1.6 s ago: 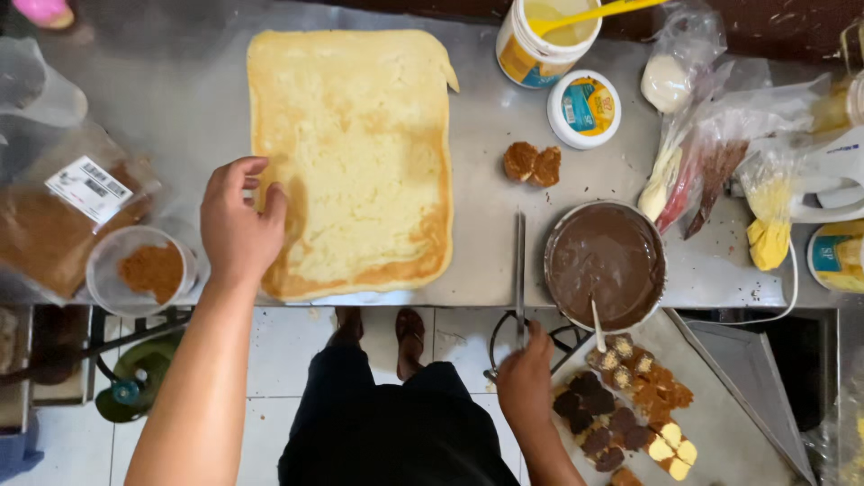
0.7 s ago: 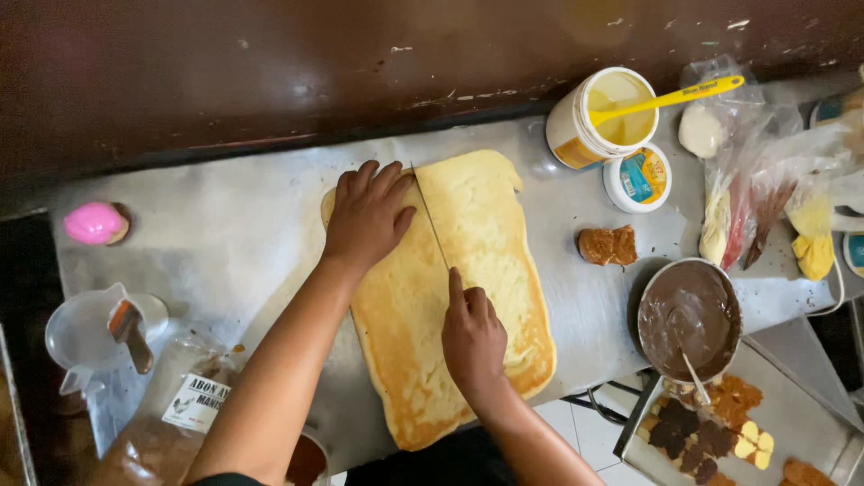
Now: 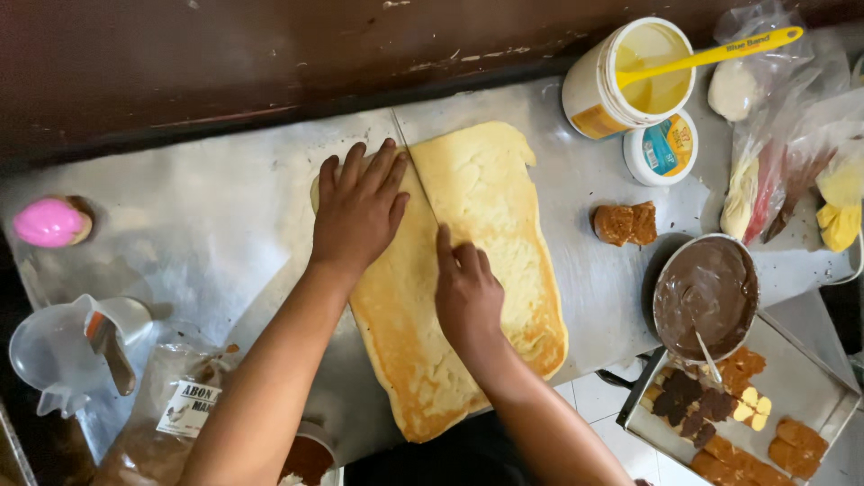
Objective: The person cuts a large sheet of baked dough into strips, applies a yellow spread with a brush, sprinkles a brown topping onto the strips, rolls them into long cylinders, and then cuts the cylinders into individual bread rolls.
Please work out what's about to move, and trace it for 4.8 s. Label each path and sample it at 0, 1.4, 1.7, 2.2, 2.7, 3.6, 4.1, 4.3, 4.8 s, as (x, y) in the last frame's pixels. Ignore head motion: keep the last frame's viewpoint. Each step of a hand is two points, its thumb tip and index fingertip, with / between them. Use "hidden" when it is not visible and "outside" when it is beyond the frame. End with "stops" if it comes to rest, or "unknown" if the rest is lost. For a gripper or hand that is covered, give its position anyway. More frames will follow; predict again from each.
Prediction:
long metal knife: (423, 189) (439, 258) (461, 299) (466, 321) (489, 416) (490, 434) (642, 400) (617, 324) (616, 322)
golden baked dough strip: (398, 311) (398, 311) (398, 311) (398, 311) (398, 311) (398, 311) (408, 325) (402, 318) (390, 300)
baked dough strip with torn corner: (502, 250) (502, 250) (502, 250) (502, 250) (502, 250) (502, 250) (502, 250) (502, 250) (491, 277)
left hand: (405, 195)/(403, 160) (412, 224)/(400, 180) (449, 438)/(428, 382) (451, 435)/(430, 396) (451, 435)/(429, 400) (440, 445)/(443, 426) outside/(433, 457) (417, 436)/(417, 414) (378, 203)/(356, 174)
right hand: (456, 264)/(443, 231) (470, 335)/(459, 293) (487, 364)/(477, 329) (487, 391)/(481, 355) outside/(507, 458) outside/(505, 469) (622, 421)/(630, 406) (601, 362)/(618, 351) (479, 175)/(494, 145)

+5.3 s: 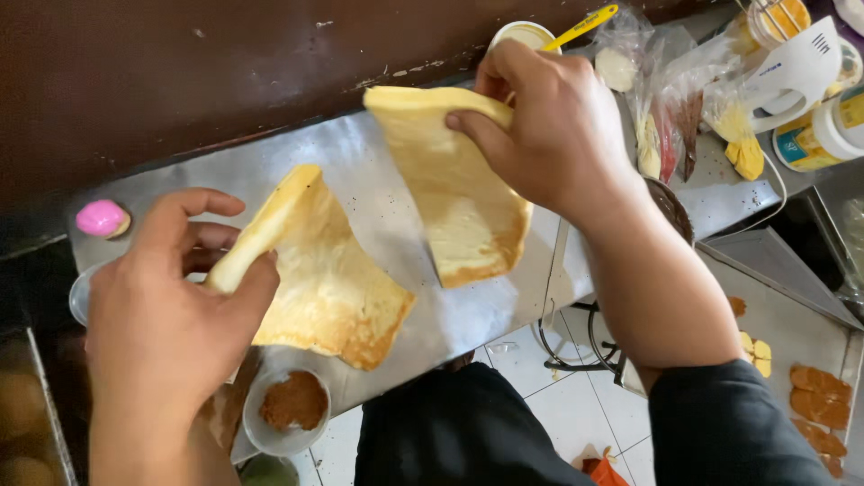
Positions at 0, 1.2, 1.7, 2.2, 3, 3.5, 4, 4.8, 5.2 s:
golden baked dough strip: (317, 281) (397, 238) (410, 245) (421, 252) (452, 234) (430, 295) stops
baked dough strip with torn corner: (452, 189) (359, 153) stops
yellow plastic spatula: (574, 31) (574, 31) (522, 64) (569, 40) (586, 72) (473, 257) (445, 312) (506, 222) (516, 208)
left hand: (259, 266)/(237, 218) (315, 323)/(301, 316) unknown
right hand: (457, 119)/(497, 100) (556, 165)/(553, 145) (533, 41)/(531, 48) (583, 48)/(576, 54) (606, 98)/(604, 95) (517, 288)/(495, 264) (492, 331)/(474, 311) (533, 236)/(523, 224) (543, 222)/(536, 208)

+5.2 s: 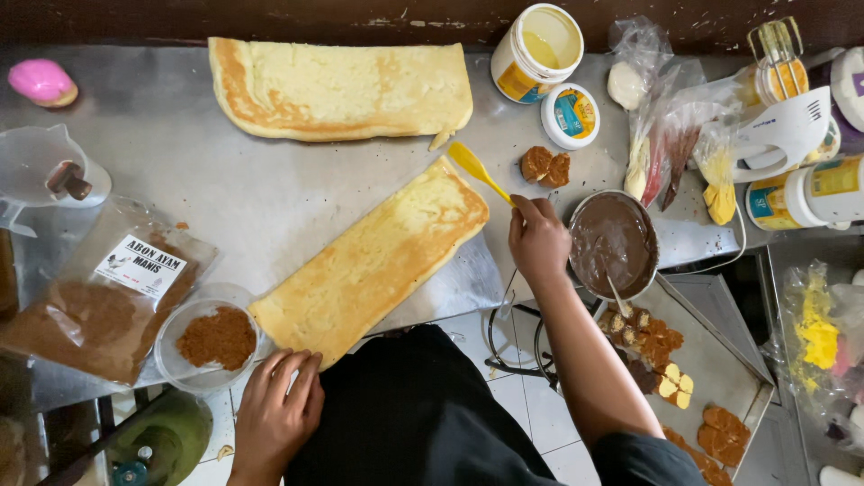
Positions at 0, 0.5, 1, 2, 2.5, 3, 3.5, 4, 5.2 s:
yellow plastic spatula: (495, 188) (428, 239) (317, 332) (562, 54) (581, 66) (456, 249) (410, 290) (396, 350) (503, 149)
left hand: (312, 372)/(318, 353) (293, 376)/(306, 360) (299, 381)/(308, 360) (366, 350)/(367, 338) (367, 361)/(385, 333) (346, 399)/(359, 367) (303, 452)/(312, 433) outside/(273, 466) (343, 406)/(338, 384)
right hand: (518, 211)/(515, 196) (461, 252)/(453, 243) (373, 344)/(360, 331) (586, 59)/(572, 57) (606, 82)/(600, 78) (492, 259)/(484, 252) (444, 304)/(435, 297) (430, 346)/(420, 339) (527, 176)/(523, 161)

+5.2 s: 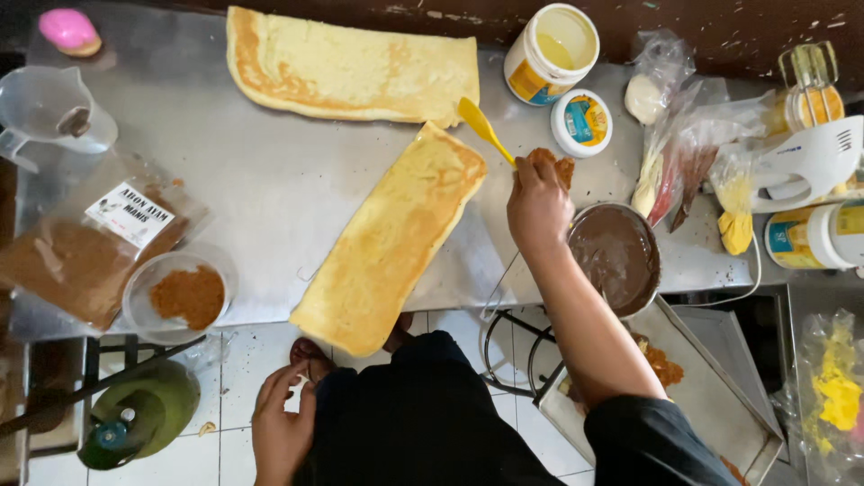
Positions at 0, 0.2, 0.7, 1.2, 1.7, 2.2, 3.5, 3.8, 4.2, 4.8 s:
baked dough strip with torn corner: (352, 70) (352, 70) (352, 70) (352, 70) (340, 86) (354, 117) stops
yellow plastic spatula: (498, 146) (572, 80) (596, 63) (588, 55) (567, 66) (588, 81) (441, 99) (475, 74) (485, 53) (388, 127)
left hand: (305, 387)/(304, 363) (333, 360)/(324, 349) (346, 342)/(314, 329) (320, 191)/(302, 160) (251, 104)/(231, 99) (267, 146)/(236, 143) (253, 342)/(242, 307) (267, 345)/(252, 312) (274, 346)/(261, 310) (239, 362)/(227, 326)
right hand: (521, 176)/(519, 161) (595, 116)/(589, 107) (473, 169)/(473, 151) (613, 88)/(615, 72) (590, 76)/(588, 87) (610, 94)/(604, 100) (464, 128)/(461, 109) (492, 94)/(491, 89) (506, 81)/(502, 69) (420, 145)/(415, 135)

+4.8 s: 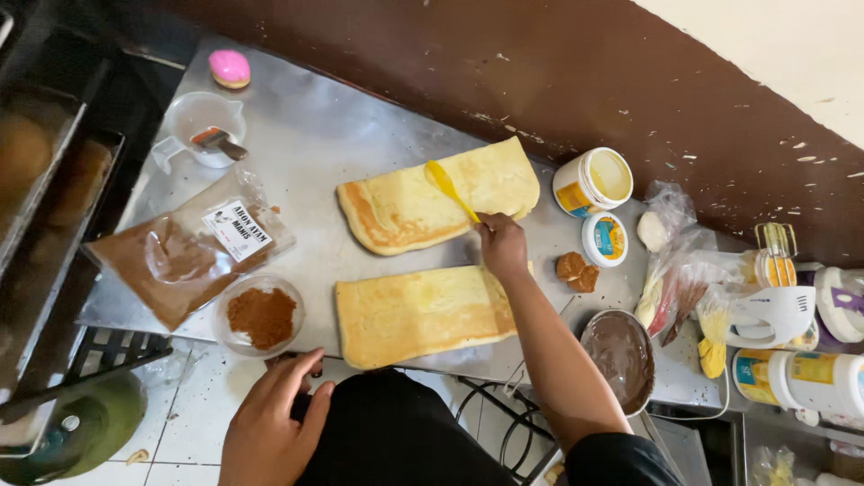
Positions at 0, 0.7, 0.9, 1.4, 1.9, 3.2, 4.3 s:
yellow plastic spatula: (463, 205) (413, 217) (395, 239) (494, 191) (453, 195) (600, 182) (600, 182)
clear plastic tub of brown floss: (259, 315) (259, 315) (259, 315) (259, 315) (259, 315) (251, 308) (419, 312)
left hand: (327, 387)/(322, 350) (259, 390)/(261, 348) (256, 387)/(258, 347) (257, 388)/(261, 349) (295, 389)/(296, 350) (227, 319)/(214, 294) (392, 336)/(384, 299)
right hand: (482, 225)/(478, 215) (430, 248)/(429, 236) (421, 263)/(418, 249) (505, 219)/(502, 211) (467, 223)/(461, 215) (252, 318)/(247, 302) (523, 289)/(524, 284)

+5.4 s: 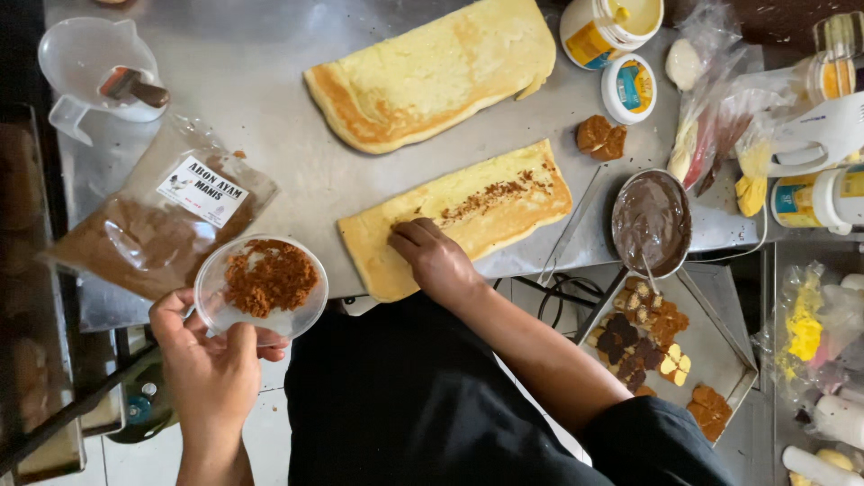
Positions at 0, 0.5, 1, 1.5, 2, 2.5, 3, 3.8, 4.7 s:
clear plastic tub of brown floss: (261, 289) (281, 286) (324, 278) (393, 255) (426, 218) (395, 248) (322, 312) (260, 342) (292, 313)
left hand: (244, 333)/(203, 300) (262, 328)/(224, 293) (310, 316)/(271, 285) (366, 248)/(349, 221) (397, 208)/(388, 191) (363, 245)/(354, 228) (280, 335)/(279, 295) (205, 375)/(214, 326) (249, 328)/(239, 298)
right hand: (417, 253)/(392, 237) (398, 253)/(375, 248) (513, 197)/(504, 188) (460, 232)/(454, 229) (420, 229)/(418, 229) (533, 24)/(522, 24) (485, 47)/(480, 57) (376, 108)/(352, 102) (483, 48)/(463, 32)

